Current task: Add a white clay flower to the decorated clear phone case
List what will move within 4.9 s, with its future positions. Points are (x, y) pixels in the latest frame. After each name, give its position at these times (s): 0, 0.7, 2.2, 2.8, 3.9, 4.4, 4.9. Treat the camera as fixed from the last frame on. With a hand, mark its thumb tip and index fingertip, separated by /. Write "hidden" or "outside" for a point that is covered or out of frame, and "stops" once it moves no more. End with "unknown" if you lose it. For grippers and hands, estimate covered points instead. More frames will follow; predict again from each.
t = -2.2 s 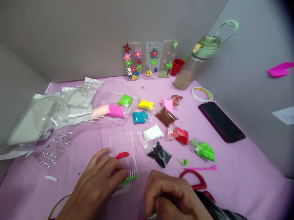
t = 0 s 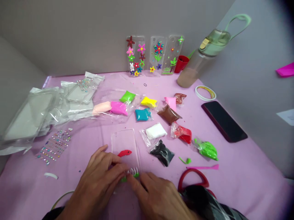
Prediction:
small white clay lump: hidden hidden (153, 204) (150, 219) (147, 214) (140, 196) (138, 201)
left hand: (120, 169)/(128, 171) (119, 169)/(130, 171) outside/(132, 201) outside unknown
right hand: (139, 188)/(129, 179) (141, 188)/(127, 175) (137, 201)/(127, 176) outside/(115, 186) outside/(120, 195) (139, 194)/(129, 179) (132, 209)/(123, 182)

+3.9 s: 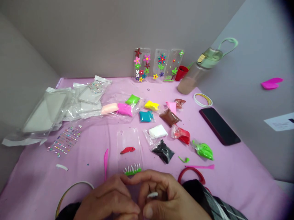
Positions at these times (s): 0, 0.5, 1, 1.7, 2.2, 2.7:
small white clay lump: (153, 195) (146, 182) (144, 187) (140, 194) (141, 194) hidden
right hand: (140, 219)/(129, 181) (146, 179)/(136, 169) (140, 192)/(130, 173) (137, 201)/(142, 197) (138, 200)/(141, 196) (136, 199)/(140, 195)

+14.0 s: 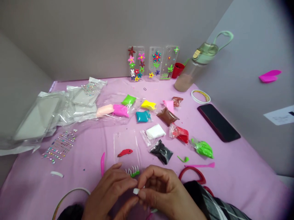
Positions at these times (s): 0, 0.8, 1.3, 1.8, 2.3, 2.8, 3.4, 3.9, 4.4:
small white clay lump: (136, 191) (137, 195) (135, 194) (138, 188) (139, 194) (141, 193) (146, 192) (145, 187) hidden
white clay petal: (114, 164) (111, 166) (120, 163) stops
left hand: (136, 196)/(139, 185) (110, 172)/(111, 169) (115, 164)/(120, 162) (132, 200)/(132, 180) (135, 192)/(138, 194) (132, 193)/(135, 196) (130, 193)/(135, 200) (110, 178)/(110, 183) (110, 176)/(111, 171)
right hand: (134, 205)/(140, 190) (132, 207)/(142, 193) (134, 205)/(141, 194) (138, 196)/(144, 187) (130, 206)/(142, 190) (130, 205)/(140, 190) (139, 200)/(144, 196) (142, 186)/(148, 187) (139, 197)/(146, 196)

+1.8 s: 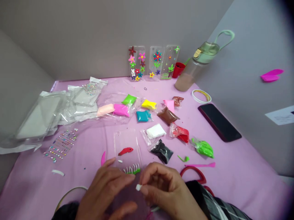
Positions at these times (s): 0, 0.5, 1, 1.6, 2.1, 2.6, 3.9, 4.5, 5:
small white clay lump: (138, 187) (139, 193) (142, 192) (147, 191) (146, 186) hidden hidden hidden hidden
white clay petal: hidden hidden hidden hidden (116, 175) (112, 173) hidden hidden (115, 168)
left hand: (132, 198)/(132, 178) (135, 190)/(139, 193) (132, 192)/(136, 195) (131, 192)/(136, 198) (111, 177)/(111, 182) (111, 175)/(112, 170) (111, 171)/(110, 175) (109, 171)/(109, 177) (114, 170)/(113, 168)
right hand: (138, 194)/(145, 186) (131, 204)/(143, 189) (131, 203)/(141, 189) (139, 199)/(144, 194) (143, 185)/(148, 186) (140, 195)/(147, 195) stops

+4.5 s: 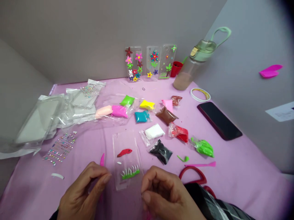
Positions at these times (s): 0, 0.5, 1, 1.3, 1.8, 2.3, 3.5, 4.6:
white clay petal: hidden (113, 170) (113, 169) (114, 169) (114, 168) (117, 168) (119, 166) (119, 167)
left hand: (108, 173)/(108, 180) (112, 172)/(112, 170) (111, 170)/(112, 166) (112, 173)/(111, 181) (112, 171)/(115, 170) (113, 171)/(116, 172) (120, 170)/(119, 171) (136, 209)/(134, 189)
right hand: (138, 199)/(144, 197) (137, 200)/(145, 197) (137, 200)/(144, 198) (138, 200)/(145, 199) (138, 201)/(144, 201) (140, 202)/(143, 200) (138, 206)/(143, 205) (131, 199)/(136, 180)

